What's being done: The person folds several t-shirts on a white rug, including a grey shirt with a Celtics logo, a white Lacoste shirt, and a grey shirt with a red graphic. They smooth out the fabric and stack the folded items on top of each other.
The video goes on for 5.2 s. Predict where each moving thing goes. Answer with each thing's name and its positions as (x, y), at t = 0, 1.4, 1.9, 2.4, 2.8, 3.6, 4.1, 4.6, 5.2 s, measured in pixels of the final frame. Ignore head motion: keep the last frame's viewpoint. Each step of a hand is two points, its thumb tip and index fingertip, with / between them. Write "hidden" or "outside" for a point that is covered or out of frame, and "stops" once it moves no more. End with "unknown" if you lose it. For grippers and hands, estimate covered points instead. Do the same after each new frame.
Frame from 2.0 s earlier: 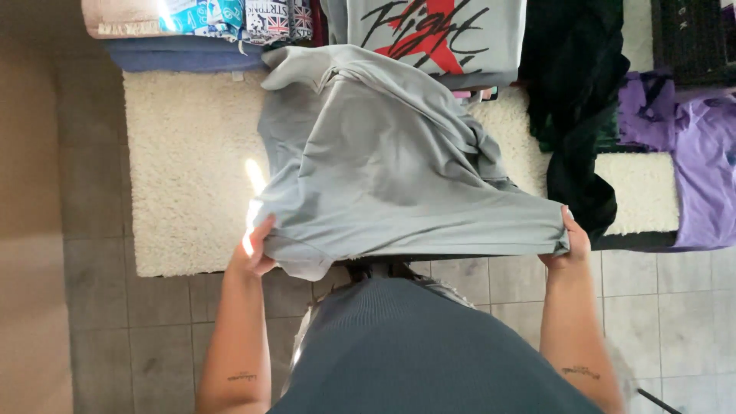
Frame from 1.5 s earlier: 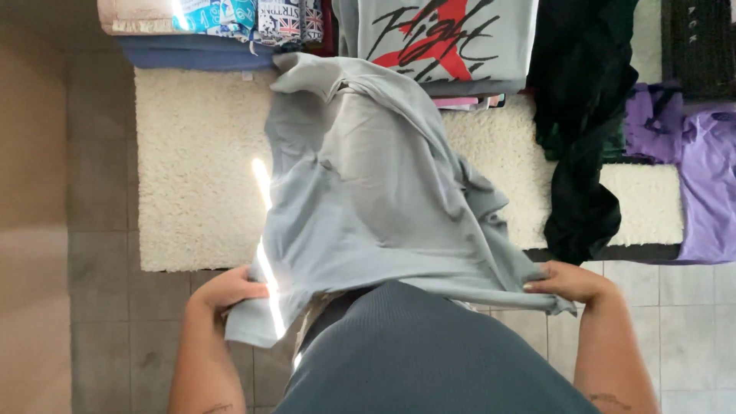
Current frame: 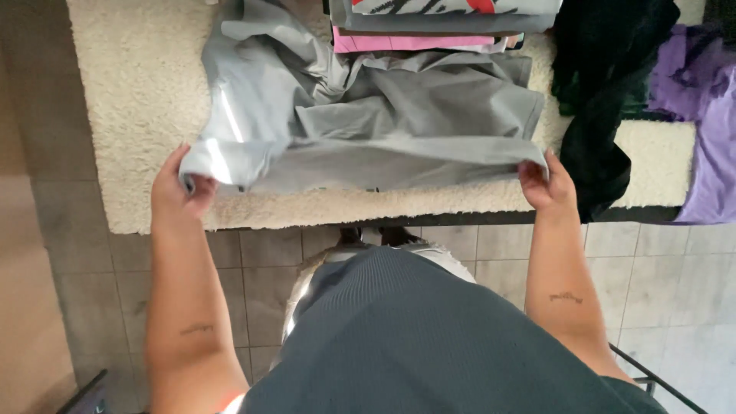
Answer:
grey t-shirt: (357, 121) (370, 123) (367, 152) (369, 152) (384, 148) (383, 153) (375, 172) (360, 142) (357, 142)
left hand: (190, 146)/(194, 154) (174, 164)/(181, 167) (207, 232)/(196, 235) (223, 161)/(197, 142) (230, 54)/(231, 52) (201, 171)/(202, 152) (224, 110)/(198, 105) (173, 87)/(176, 88) (373, 168)/(363, 157)
right hand: (550, 149)/(540, 161) (565, 158)/(561, 156) (541, 189)/(536, 192) (546, 153)/(546, 157) (527, 64)/(550, 51) (572, 153)/(561, 139) (537, 113)/(542, 126) (536, 73)/(541, 81) (528, 170)/(530, 171)

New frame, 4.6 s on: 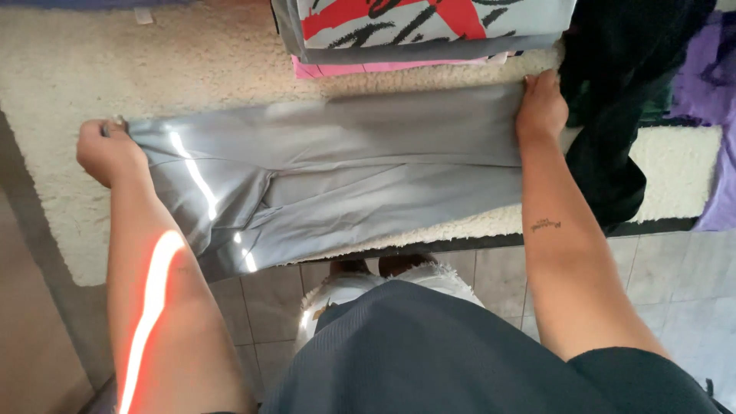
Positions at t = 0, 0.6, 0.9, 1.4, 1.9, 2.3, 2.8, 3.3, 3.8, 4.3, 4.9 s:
grey t-shirt: (333, 173) (331, 170) (330, 170) (354, 161) (361, 154) (343, 171) (338, 174) (335, 176) (319, 180) (277, 179) (230, 194)
left hand: (109, 126)/(114, 127) (350, 201)/(339, 187) (425, 181)/(412, 175) (517, 158)/(517, 151) (521, 170)/(528, 147) (417, 236)/(429, 204) (296, 230)/(287, 203) (294, 248)/(289, 223) (165, 262)/(160, 260) (168, 259)/(165, 251) (129, 243)/(114, 244)
right hand: (536, 77)/(542, 86) (526, 188)/(528, 189) (521, 202)/(523, 200) (521, 211)/(526, 210) (527, 204)/(532, 211) (530, 210)/(537, 215) (477, 200)/(485, 195) (465, 194)/(479, 168) (326, 172)/(328, 166) (132, 131)/(133, 117) (144, 89)/(149, 89)

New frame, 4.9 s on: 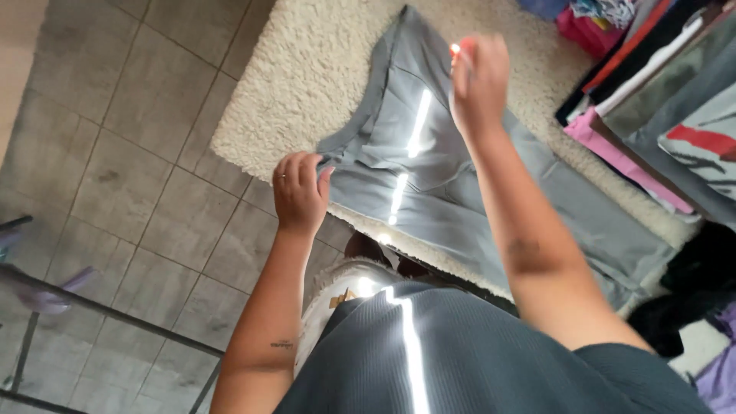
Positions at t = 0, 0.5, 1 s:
grey t-shirt: (471, 195) (493, 195) (497, 194)
left hand: (330, 168)/(319, 159) (337, 175)/(330, 171) (332, 171)/(320, 155)
right hand: (461, 62)/(463, 64) (445, 224)/(448, 213) (433, 195)/(451, 198)

